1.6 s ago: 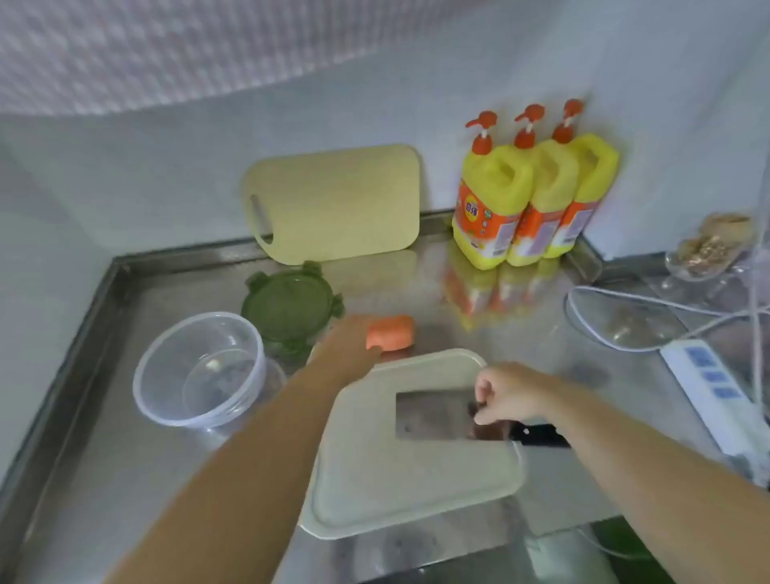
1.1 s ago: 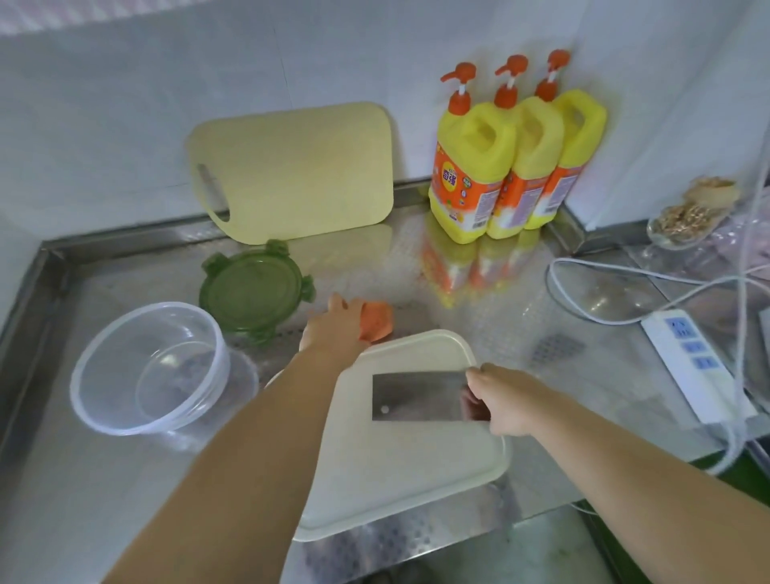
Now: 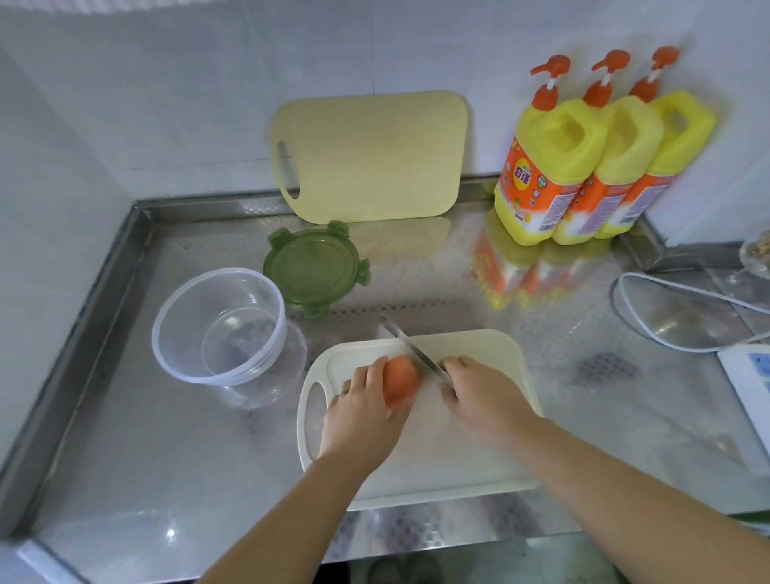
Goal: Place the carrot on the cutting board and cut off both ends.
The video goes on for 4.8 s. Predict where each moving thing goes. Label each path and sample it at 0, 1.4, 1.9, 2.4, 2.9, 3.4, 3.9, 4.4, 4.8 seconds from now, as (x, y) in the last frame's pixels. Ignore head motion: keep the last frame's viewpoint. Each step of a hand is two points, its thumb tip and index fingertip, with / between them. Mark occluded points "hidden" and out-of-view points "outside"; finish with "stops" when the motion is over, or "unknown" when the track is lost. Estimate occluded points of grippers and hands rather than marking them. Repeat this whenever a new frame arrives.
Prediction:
cleaver with black handle: (423, 358) (414, 358) (404, 347) (413, 360) (439, 359) (454, 305) (464, 293) (472, 285) (456, 283)
thick orange carrot: (396, 382) (396, 379) (396, 377) (397, 381) (390, 379) (386, 372) (392, 409) stops
round carrot stem end: hidden hidden hidden (426, 337) (426, 337) (431, 308) stops
left hand: (410, 386)/(384, 349) (402, 385)/(387, 353) (405, 382)/(390, 353) (406, 385)/(388, 350) (399, 402)/(379, 347) (403, 384)/(374, 357) (446, 345)/(437, 289) (421, 315)/(426, 302) (416, 333)/(426, 301)
right hand: (443, 374)/(443, 371) (453, 394)/(449, 394) (426, 376)/(428, 377) (431, 389)/(434, 392) (470, 367)/(472, 372) (480, 324)/(490, 329) (483, 311)/(491, 321) (488, 302)/(493, 309) (472, 304)/(473, 311)

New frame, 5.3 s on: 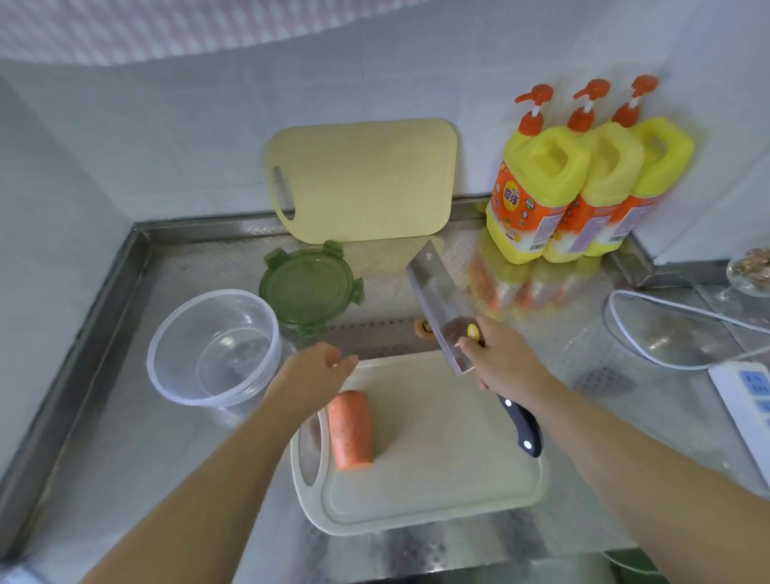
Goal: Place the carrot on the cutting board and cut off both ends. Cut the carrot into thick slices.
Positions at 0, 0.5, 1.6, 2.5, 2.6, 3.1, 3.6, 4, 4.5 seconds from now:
cleaver with black handle: (448, 315) (429, 371) (412, 384) (414, 394) (415, 395) (409, 386) (397, 377) stops
thick orange carrot: (350, 430) (363, 394) (398, 415) (398, 417) (398, 417) (394, 416) stops
left hand: (358, 356)/(341, 369) (382, 402)/(348, 368) (392, 398)/(394, 408) (399, 394)/(401, 407) (399, 395)/(400, 408) (400, 394)/(398, 405) (396, 398)/(397, 405) stops
right hand: (466, 335)/(462, 341) (456, 395)/(460, 410) (430, 415)/(429, 426) (438, 433)/(428, 410) (440, 435)/(429, 412) (433, 428)/(427, 411) (426, 426)/(415, 407) (426, 424)/(417, 410) (428, 425)/(419, 400)

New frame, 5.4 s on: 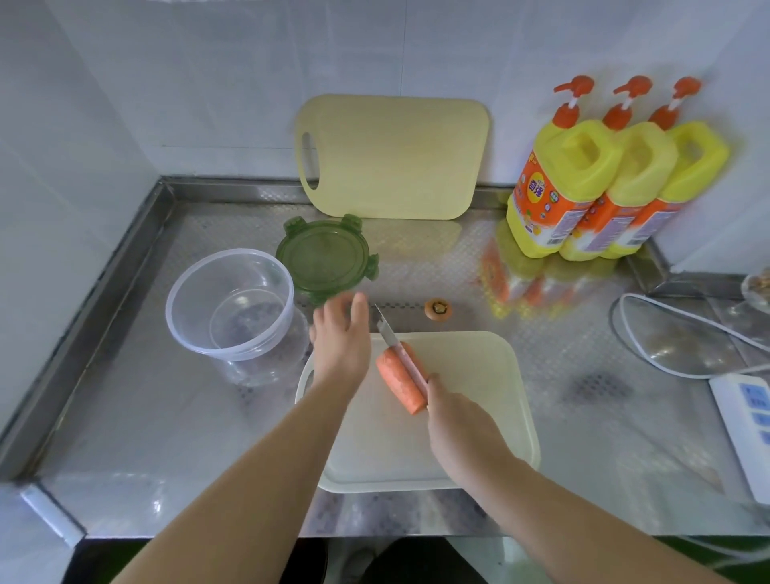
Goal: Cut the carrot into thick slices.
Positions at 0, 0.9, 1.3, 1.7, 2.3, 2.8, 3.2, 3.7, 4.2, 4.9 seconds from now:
cleaver with black handle: (407, 360) (414, 365) (415, 370) (408, 369) (409, 365) (406, 367) (427, 368) (449, 375) (420, 374) (408, 383)
thick orange carrot: (402, 378) (402, 378) (402, 378) (402, 378) (402, 378) (393, 391) (375, 386) (389, 413) (383, 405) (395, 411)
left hand: (365, 300)/(368, 310) (379, 288)/(379, 265) (386, 290)/(384, 265) (375, 291)/(372, 274) (359, 299)/(354, 298) (385, 378)/(364, 352) (366, 376)/(353, 336) (386, 414)/(388, 373) (399, 408)/(397, 376) (395, 412)/(393, 389)
right hand: (436, 390)/(424, 375) (432, 385)/(423, 345) (435, 403)/(427, 365) (428, 387)/(423, 345) (433, 404)/(427, 362) (428, 397)/(421, 375) (447, 401)/(443, 375) (477, 411)/(470, 391) (446, 402)/(443, 397) (444, 417)/(431, 404)

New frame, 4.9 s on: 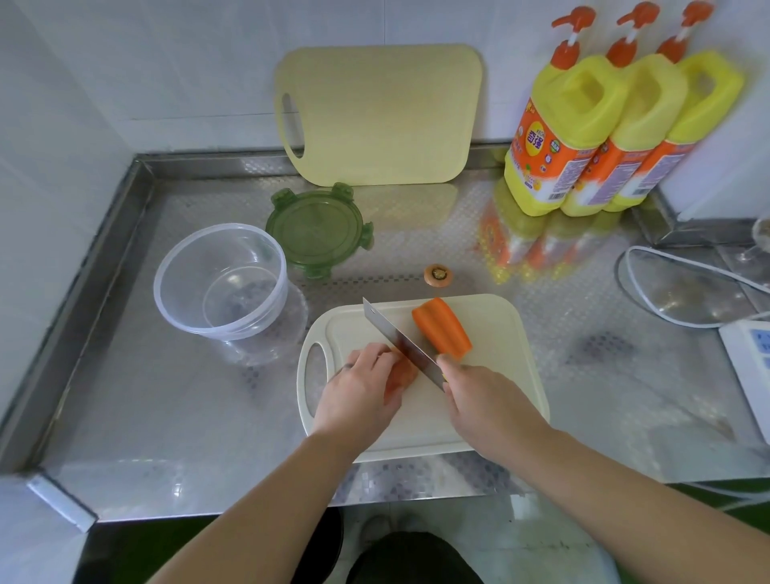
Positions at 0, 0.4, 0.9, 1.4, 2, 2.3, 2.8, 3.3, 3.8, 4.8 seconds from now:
cleaver with black handle: (411, 349) (411, 351) (400, 345) (410, 340) (401, 350) (397, 347) (405, 341) (400, 351) (391, 346) (397, 351)
thick orange carrot: (399, 374) (401, 368) (392, 358) (398, 369) (396, 357) (392, 353) (390, 366) (391, 371) (379, 360) (381, 370)
left hand: (399, 380)/(396, 357) (401, 385)/(393, 371) (398, 381)/(394, 372) (406, 375)/(396, 368) (408, 369)/(394, 371) (404, 370)/(394, 371) (397, 377)/(393, 370) (396, 382)/(391, 376) (394, 376)/(393, 370) (397, 376)/(390, 375)
right hand: (450, 380)/(436, 369) (451, 387)/(431, 363) (437, 379)/(425, 368) (447, 372)/(437, 366) (446, 384)/(427, 369) (439, 380)/(424, 370) (443, 373)/(434, 366) (445, 386)/(427, 366) (429, 379)/(415, 363) (442, 385)/(424, 372)

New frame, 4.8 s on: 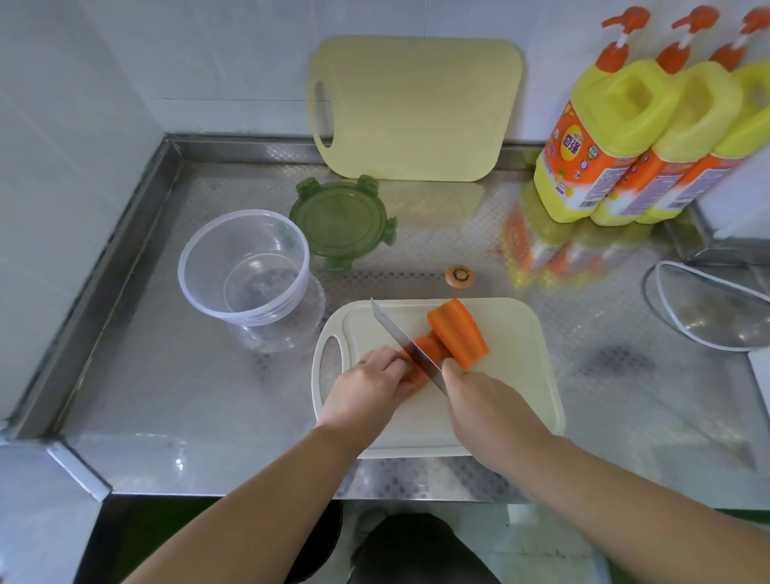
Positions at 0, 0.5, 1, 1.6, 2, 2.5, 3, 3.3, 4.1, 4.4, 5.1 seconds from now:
right hand: (459, 388)/(442, 374) (443, 381)/(432, 367) (452, 375)/(453, 376) (458, 388)/(442, 378) (446, 384)/(434, 376) (445, 375)/(453, 379) (453, 384)/(445, 382) (451, 387)/(442, 379) (444, 377)/(442, 378) (450, 385)/(442, 378) (441, 386)/(430, 376)

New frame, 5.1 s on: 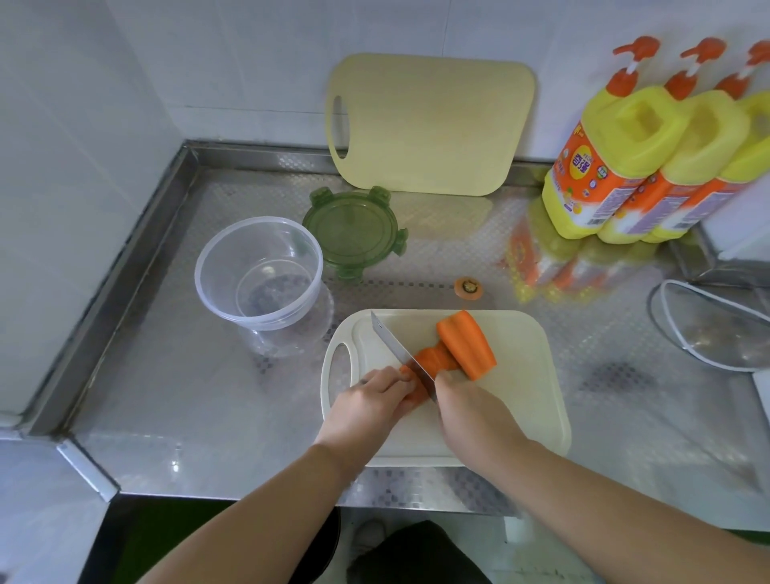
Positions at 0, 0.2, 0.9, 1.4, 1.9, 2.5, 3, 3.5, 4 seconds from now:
right hand: (449, 396)/(439, 385) (444, 390)/(453, 394) (462, 391)/(455, 389) (449, 394)/(443, 390) (448, 383)/(452, 383) (460, 398)/(449, 391) (446, 395)/(443, 398) (455, 396)/(452, 397) (451, 399)/(453, 401)

